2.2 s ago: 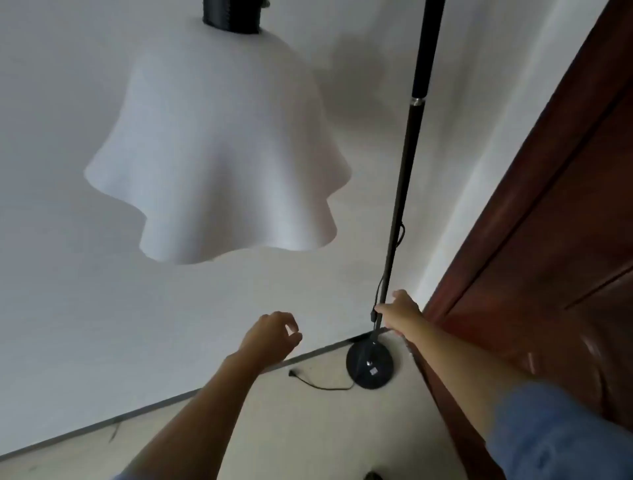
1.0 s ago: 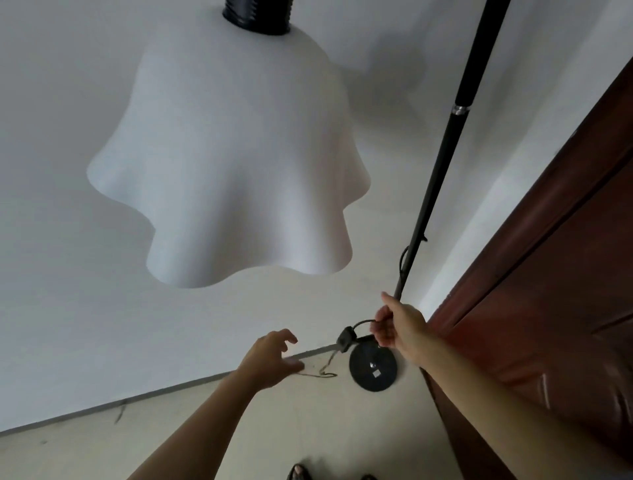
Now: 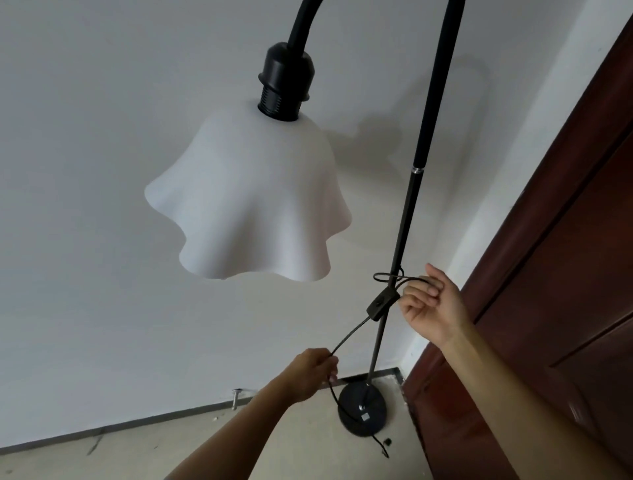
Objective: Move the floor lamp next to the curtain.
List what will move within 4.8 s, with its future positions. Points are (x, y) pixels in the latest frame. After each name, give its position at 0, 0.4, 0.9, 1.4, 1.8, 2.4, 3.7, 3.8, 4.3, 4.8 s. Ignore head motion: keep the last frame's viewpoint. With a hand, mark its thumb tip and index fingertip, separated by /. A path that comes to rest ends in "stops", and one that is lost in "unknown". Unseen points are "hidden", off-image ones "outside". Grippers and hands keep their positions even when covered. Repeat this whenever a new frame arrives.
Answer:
black floor lamp with white shade: (408, 213) (408, 213) (408, 213) (408, 213) (408, 213) (389, 216) outside outside hidden hidden
black power cord with inline switch: (354, 332) (346, 341) (351, 345) (321, 367) (306, 381) (308, 371) outside outside outside hidden
left hand: (335, 359)/(336, 376) (330, 362)/(320, 382) (283, 365)/(287, 384) (230, 361)/(225, 391) (263, 361)/(250, 380) (246, 376)/(244, 392) unknown
right hand: (422, 264)/(435, 288) (353, 315)/(340, 322) (413, 286)/(394, 292) (408, 342)/(397, 349) (397, 317)/(402, 329) (359, 223)/(386, 248) outside outside unknown

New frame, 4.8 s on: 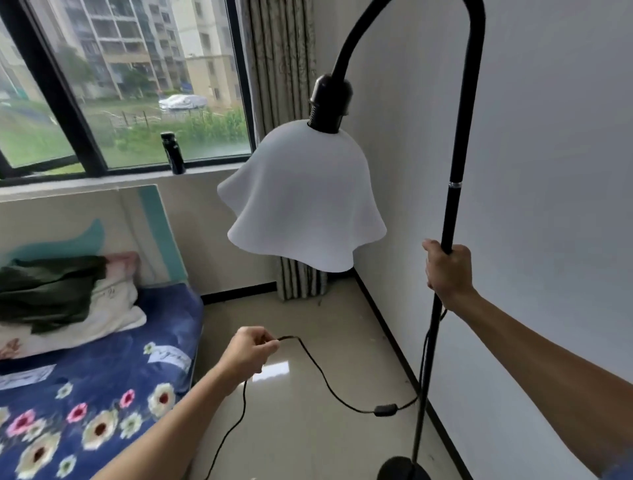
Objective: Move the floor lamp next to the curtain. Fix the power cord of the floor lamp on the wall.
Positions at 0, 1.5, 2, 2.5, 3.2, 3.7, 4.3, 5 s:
black floor lamp with white shade: (449, 226) (342, 160) (333, 162) (328, 240) stops
black power cord with inline switch: (322, 376) (298, 189) (304, 184) (306, 195) (353, 233) (364, 251) (370, 260) (373, 244)
left hand: (274, 346)/(272, 354) (285, 188)/(284, 188) (291, 182)/(290, 182) (296, 199)/(294, 198) (343, 236)/(344, 237) (358, 267)/(358, 268) (363, 281)/(362, 280) (365, 267)/(363, 268)
right hand: (423, 242)/(440, 265) (323, 141)/(328, 145) (317, 140)/(319, 141) (339, 177)/(342, 177) (367, 251)/(366, 253) (370, 281)/(370, 285) (374, 282)/(372, 285) (371, 264)/(372, 263)

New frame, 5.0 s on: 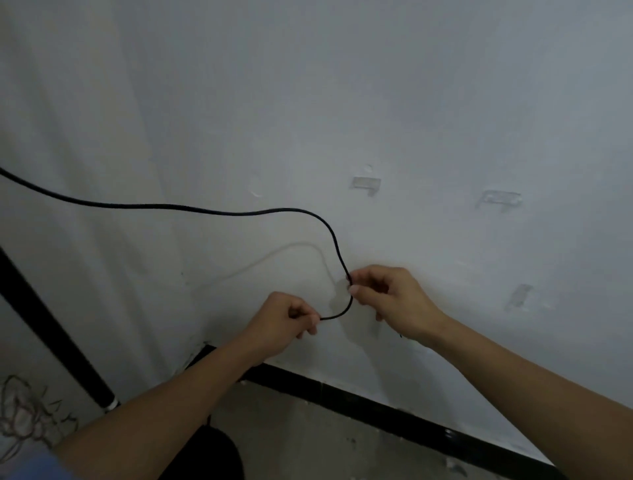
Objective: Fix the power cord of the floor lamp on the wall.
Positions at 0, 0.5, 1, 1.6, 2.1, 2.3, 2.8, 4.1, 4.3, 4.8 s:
black power cord with inline switch: (302, 211) (353, 237) (355, 189) (360, 180) (363, 185) (383, 190) (446, 211) (470, 193) (454, 193) (458, 194)
left hand: (315, 317)/(318, 324) (327, 233)/(334, 224) (338, 193)/(334, 202) (334, 174)/(328, 182) (312, 196)/(318, 186) (338, 196)/(350, 182) (414, 210)/(403, 213) (444, 193)/(435, 198) (425, 244)/(427, 244) (496, 336)/(514, 337)
right hand: (352, 287)/(346, 283) (378, 245)/(372, 252) (381, 174)/(376, 179) (391, 195)/(385, 194) (414, 236)/(404, 237) (418, 228)/(410, 236) (512, 214)/(520, 218) (527, 212)/(530, 220) (524, 214)/(525, 224) (520, 224)/(526, 227)

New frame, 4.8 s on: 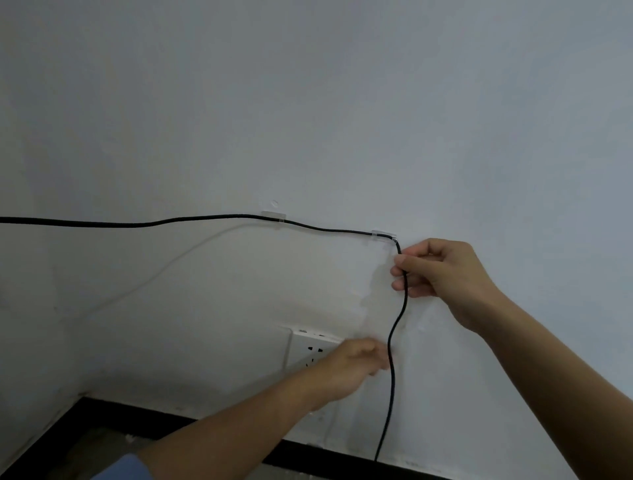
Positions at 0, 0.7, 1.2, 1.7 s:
left hand: (384, 358)/(398, 359) (372, 362)/(380, 386) (384, 406)/(398, 409) (377, 409)/(389, 415)
right hand: (397, 259)/(401, 262) (392, 307)/(408, 319) (400, 310)/(407, 310) (404, 322)/(410, 337)

